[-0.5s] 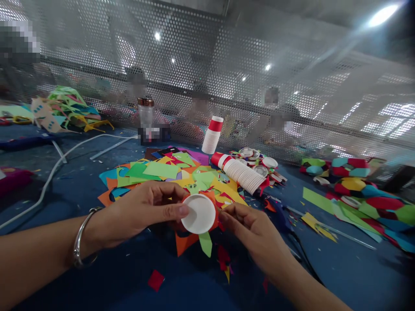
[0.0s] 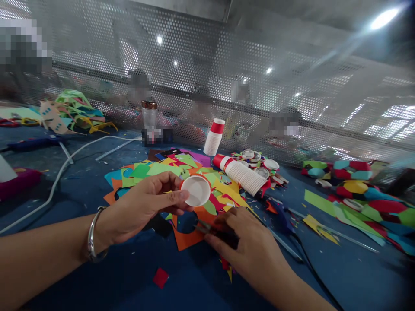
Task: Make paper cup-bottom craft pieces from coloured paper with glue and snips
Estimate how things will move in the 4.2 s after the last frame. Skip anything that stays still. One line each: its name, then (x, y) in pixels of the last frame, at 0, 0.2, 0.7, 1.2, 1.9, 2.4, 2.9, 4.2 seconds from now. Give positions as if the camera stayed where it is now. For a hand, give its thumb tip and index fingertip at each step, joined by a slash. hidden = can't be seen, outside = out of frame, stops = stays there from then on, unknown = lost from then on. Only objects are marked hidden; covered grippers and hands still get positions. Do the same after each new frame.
paper cup bottom with orange paper face: (196, 191) (200, 199) (204, 209) (201, 201) (208, 218) (202, 248) stops
small metal snips: (209, 229) (207, 230) (206, 231) hidden hidden (211, 227) (214, 224) (223, 216)
left hand: (191, 191)/(183, 191) (195, 202)/(186, 198) (197, 211)/(189, 204) (191, 204)/(187, 193) (185, 207)/(198, 201) (183, 209)/(179, 212) (188, 206)/(190, 201) (196, 210)/(198, 210)
right hand: (209, 231)/(218, 230) (214, 220)/(217, 229) (213, 220)/(216, 236) (220, 210)/(222, 227) (215, 215)/(225, 236) (218, 234)/(218, 243) (226, 233)/(227, 237) (234, 257)/(223, 257)

